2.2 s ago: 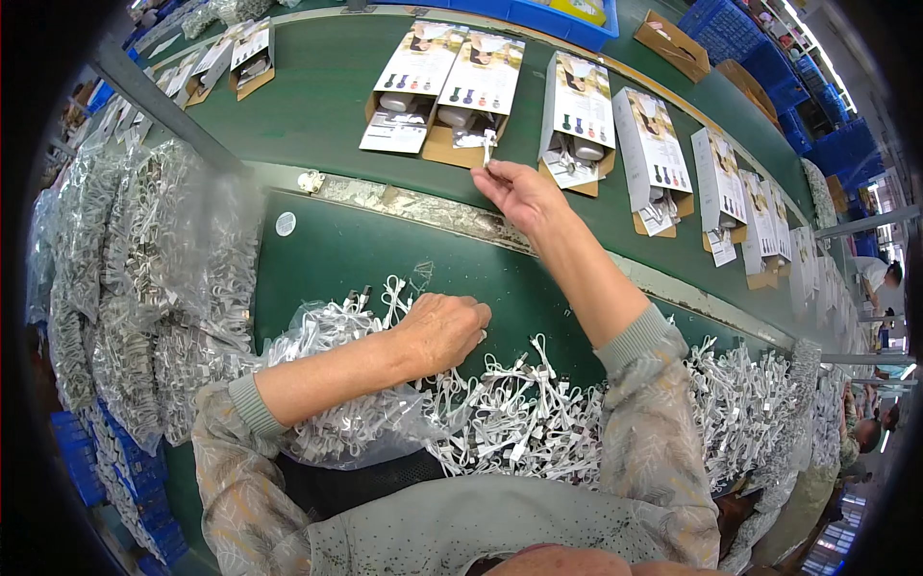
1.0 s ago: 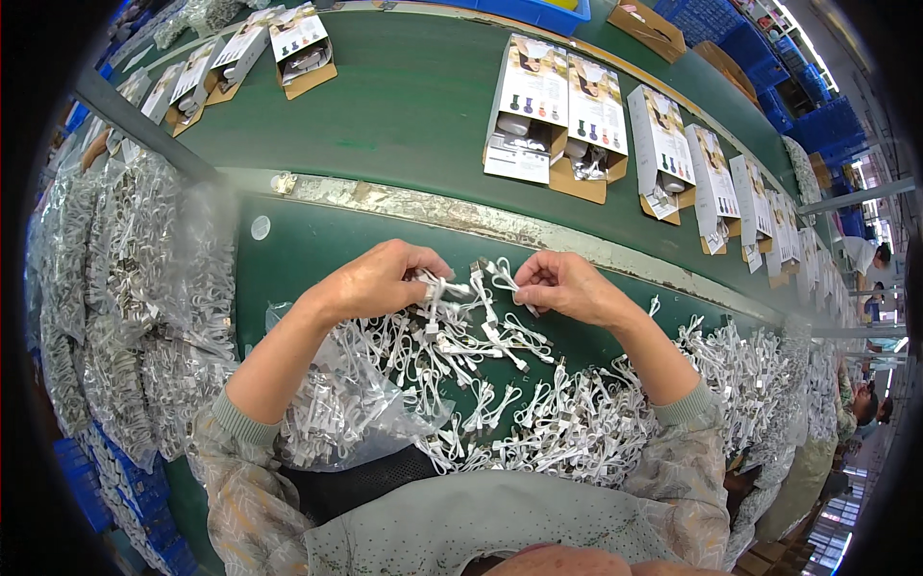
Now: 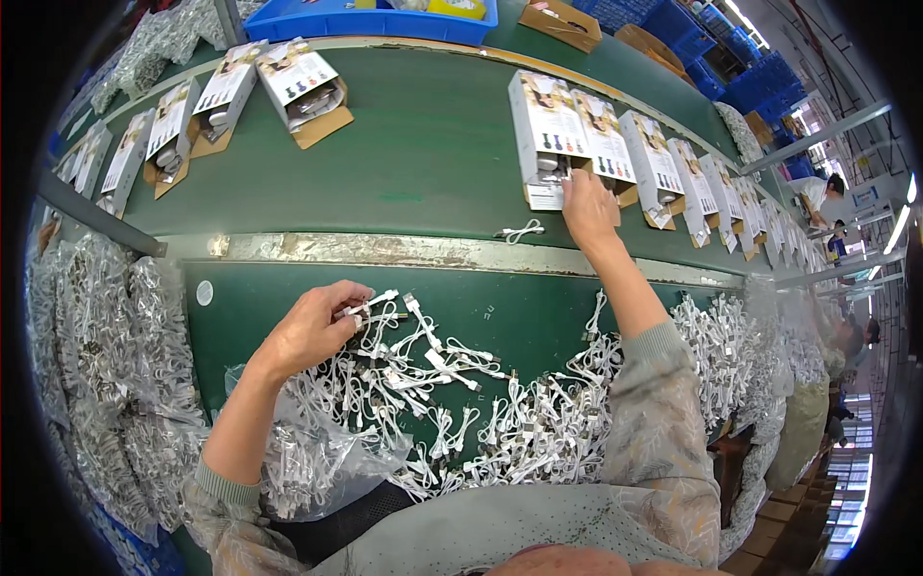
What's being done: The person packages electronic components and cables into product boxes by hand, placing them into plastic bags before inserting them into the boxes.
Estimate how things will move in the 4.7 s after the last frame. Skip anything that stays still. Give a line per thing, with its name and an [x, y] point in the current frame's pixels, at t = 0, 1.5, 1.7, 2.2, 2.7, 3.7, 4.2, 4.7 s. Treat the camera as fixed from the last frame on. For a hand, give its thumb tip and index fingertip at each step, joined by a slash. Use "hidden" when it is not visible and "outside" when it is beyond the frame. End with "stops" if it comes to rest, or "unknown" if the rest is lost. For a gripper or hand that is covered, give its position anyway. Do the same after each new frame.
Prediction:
bunch of white USB cables: [369, 305] [333, 119] hidden hidden hidden hidden hidden hidden
coiled white USB cable: hidden hidden hidden [440, 331] [445, 140] hidden hidden hidden
coiled white USB cable: hidden hidden hidden [368, 322] [298, 221] [416, 179] stops
coiled white USB cable: hidden hidden hidden hidden hidden [375, 339] [291, 170] [355, 161]
coiled white USB cable: hidden hidden hidden hidden hidden [453, 358] [440, 332] [427, 310]
left hand: [355, 319]/[364, 298] [335, 130]/[326, 127] [363, 184]/[371, 174] [351, 330]/[352, 328] [283, 247]/[286, 257] [351, 344]/[349, 339] [286, 183]/[280, 192] [315, 331]/[330, 308]
right hand: [566, 185]/[573, 186] [466, 118]/[468, 118] [473, 174]/[459, 162] [465, 326]/[469, 319] [455, 148]/[460, 153] [476, 352]/[475, 339] [457, 339]/[462, 333] [454, 313]/[452, 319]

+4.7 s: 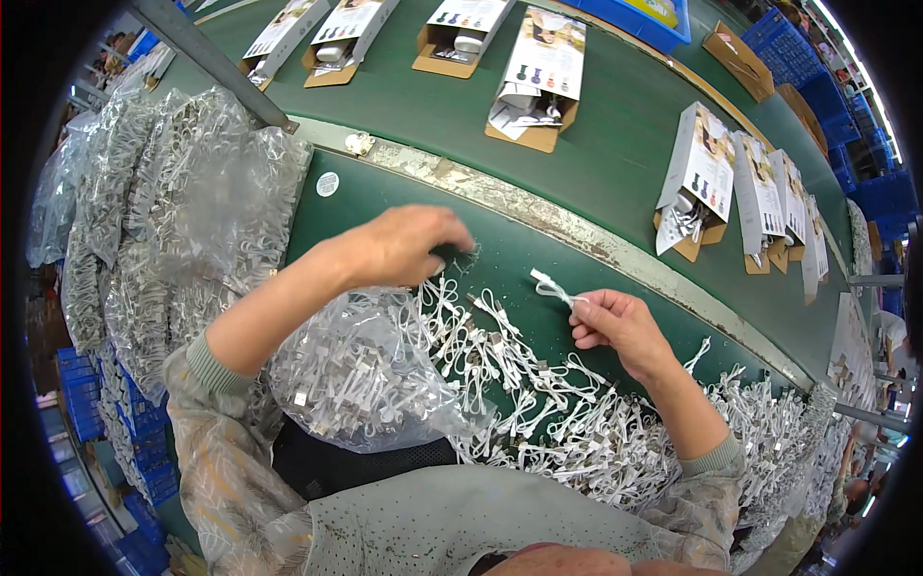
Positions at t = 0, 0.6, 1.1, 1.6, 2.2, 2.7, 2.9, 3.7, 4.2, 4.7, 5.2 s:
clear plastic cable bag: [363, 370] [363, 370] [363, 370] [363, 370] [363, 370] [363, 370] [363, 370] [375, 349] [481, 361] [571, 381] [623, 417]
coiled white USB cable: [554, 289] [528, 174] [578, 91] hidden hidden hidden hidden hidden hidden hidden hidden
coiled white USB cable: hidden [409, 252] [440, 137] [514, 98] [514, 98] hidden hidden hidden hidden hidden hidden
coiled white USB cable: hidden [452, 243] [452, 243] [452, 243] [444, 132] hidden hidden hidden hidden hidden hidden
coiled white USB cable: hidden hidden [425, 239] [425, 239] [438, 225] [449, 224] [449, 224] [449, 224] hidden hidden hidden
left hand: [435, 264]/[458, 248] [391, 250]/[387, 246] [422, 152]/[419, 148] [485, 150]/[484, 133] [420, 252]/[410, 244] [356, 240]/[354, 206] [281, 348]/[270, 298] [297, 362]/[298, 371] [453, 364]/[412, 367] [331, 430]/[311, 386] [336, 472]/[346, 451]
right hand: [580, 304]/[573, 308] [544, 199]/[533, 198] [576, 89]/[572, 94] [470, 271]/[487, 250] [455, 157]/[453, 166] [442, 146]/[452, 173] [423, 279]/[432, 282] [476, 386]/[474, 354] [537, 408]/[536, 374] [628, 435]/[614, 403] [699, 425]/[692, 392]

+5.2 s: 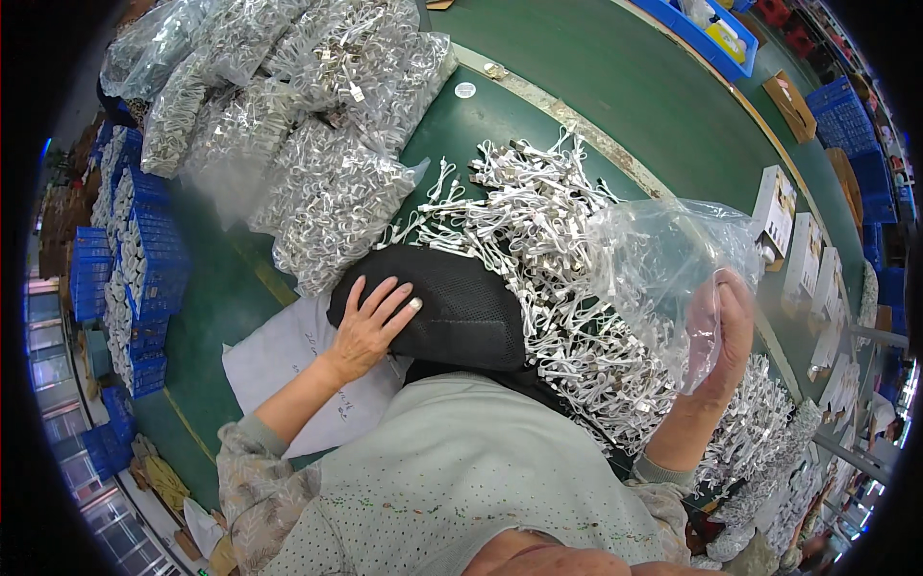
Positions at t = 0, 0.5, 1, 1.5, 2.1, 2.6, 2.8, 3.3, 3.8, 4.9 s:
clear plastic cable bag: [671, 281] [708, 252] [794, 503] hidden hidden hidden hidden hidden hidden hidden
coiled white USB cable: hidden hidden hidden hidden hidden hidden hidden [601, 264] [653, 191] hidden
left hand: [390, 331]/[414, 304] [424, 316]/[466, 270] [541, 249]/[571, 204] [543, 401]/[588, 401] [588, 370]/[622, 370] [620, 288]/[622, 279] [629, 263]/[619, 256] [604, 275]/[599, 266] [661, 185]/[657, 181] [654, 117]/[646, 121]
right hand: [724, 292]/[718, 270] [797, 316]/[785, 279] [792, 552]/[798, 546] [619, 525]/[622, 535] [600, 409]/[626, 392] [645, 376]/[650, 376] [678, 366]/[677, 363] [660, 303]/[668, 297] [661, 298]/[669, 298] [680, 225]/[673, 204]

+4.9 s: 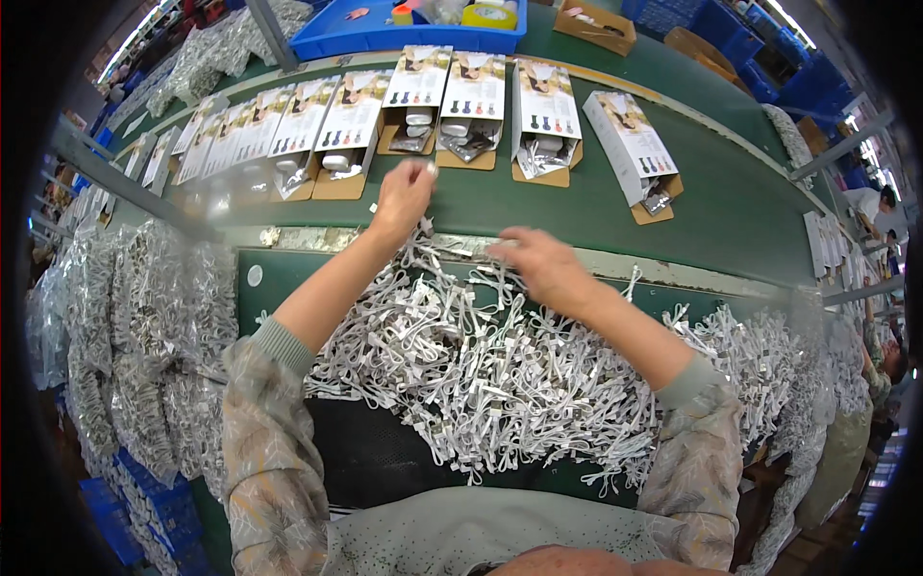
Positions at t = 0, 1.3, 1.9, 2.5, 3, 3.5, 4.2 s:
coiled black cable: [278, 234] [278, 234] [578, 235] [582, 214] hidden hidden hidden
coiled white USB cable: hidden [616, 309] [634, 294] hidden hidden hidden hidden
coiled white USB cable: hidden hidden hidden [575, 266] [575, 266] [632, 273] [683, 247]
coiled white USB cable: hidden hidden hidden hidden hidden [572, 225] [604, 231]
left hand: [432, 170]/[432, 177] [483, 236]/[490, 228] [547, 235]/[541, 229] [564, 208]/[562, 213] [583, 237]/[566, 232] [570, 241]/[561, 253] [601, 246]/[593, 255]
right hand: [526, 263]/[503, 249] [620, 307]/[628, 297] [630, 288]/[642, 295] [623, 183]/[631, 190] [643, 238]/[643, 228] [648, 256]/[648, 261] [696, 258]/[690, 253]

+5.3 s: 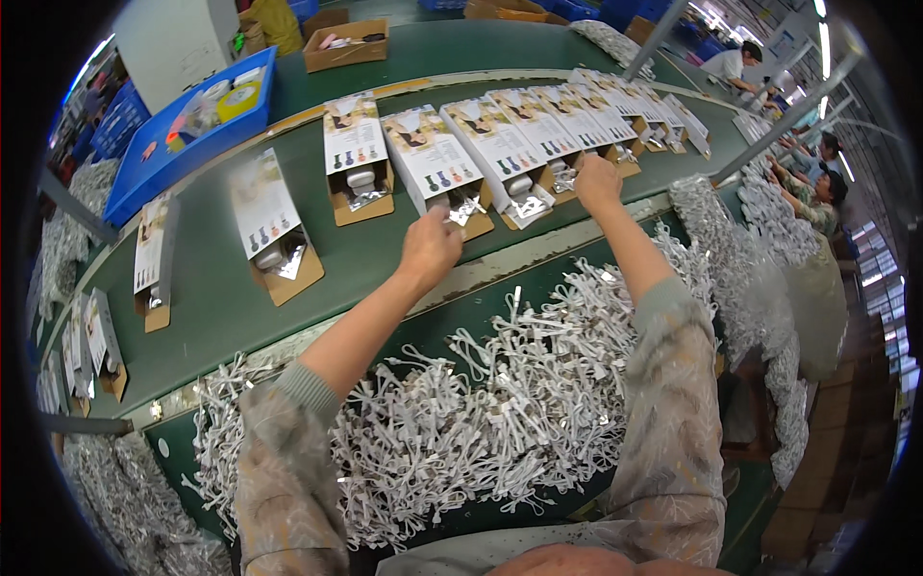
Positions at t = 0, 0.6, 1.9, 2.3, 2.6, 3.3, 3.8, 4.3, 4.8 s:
coiled white USB cable: hidden hidden [524, 271] [540, 171] hidden hidden hidden hidden hidden
coiled white USB cable: hidden hidden [508, 327] [472, 292] [373, 192] hidden hidden hidden hidden
coiled white USB cable: hidden hidden hidden hidden [524, 306] [483, 267] [397, 215] hidden hidden
coiled white USB cable: hidden hidden hidden hidden hidden [455, 311] [387, 331] [301, 227] hidden
coiled white USB cable: hidden hidden hidden hidden hidden hidden hidden [502, 265] [440, 281]
left hand: [458, 230]/[449, 224] [435, 258]/[436, 254] [487, 344]/[497, 329] [447, 300]/[446, 303] [372, 206]/[377, 214] [437, 308]/[437, 297] [371, 340]/[365, 343] [297, 246]/[296, 250] [333, 340]/[339, 320]
right hand: [574, 170]/[572, 166] [605, 173]/[612, 176] [545, 260]/[547, 257] [542, 182]/[549, 179] [528, 308]/[529, 288] [503, 248]/[505, 245] [409, 222]/[415, 221] [500, 277]/[512, 262] [450, 304]/[460, 304]

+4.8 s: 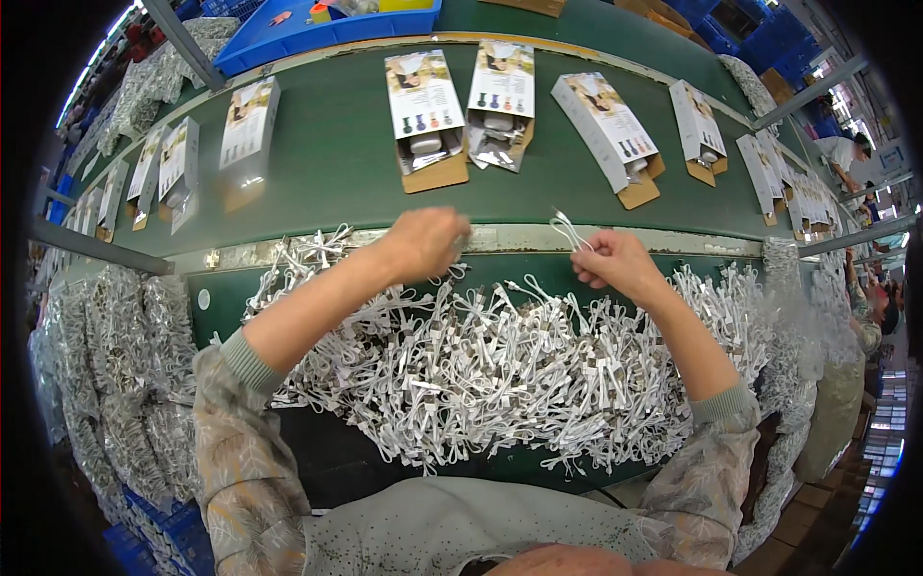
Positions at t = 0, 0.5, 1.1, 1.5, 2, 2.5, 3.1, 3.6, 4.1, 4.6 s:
coiled white USB cable: [571, 233] [508, 154] hidden hidden hidden hidden hidden hidden hidden hidden
coiled white USB cable: hidden [422, 267] [424, 236] [386, 158] hidden hidden hidden hidden hidden hidden
coiled white USB cable: hidden hidden [407, 271] [316, 208] [335, 169] hidden hidden hidden hidden hidden
coiled white USB cable: hidden hidden hidden hidden hidden [343, 260] [331, 223] [361, 142] hidden hidden
bunch of white USB cables: hidden hidden hidden hidden hidden [327, 289] [293, 247] [303, 245] [273, 248] [261, 242]
coiled white USB cable: hidden hidden hidden hidden hidden hidden hidden hidden [301, 210] [308, 160]
left hand: [447, 250]/[458, 234] [411, 279]/[404, 276] [419, 257]/[414, 263] [313, 224]/[315, 219] [328, 195]/[329, 178] [310, 300]/[309, 293] [284, 268]/[283, 280] [294, 267]/[298, 280] [271, 266]/[280, 279] [253, 260]/[257, 263]
right hand: [575, 257]/[579, 261] [507, 172]/[507, 181] [425, 249]/[428, 251] [400, 173]/[401, 164] [395, 205]/[389, 190] [375, 283]/[377, 279] [348, 228]/[361, 233] [348, 161]/[368, 153] [308, 204]/[315, 197] [317, 192]/[317, 164]

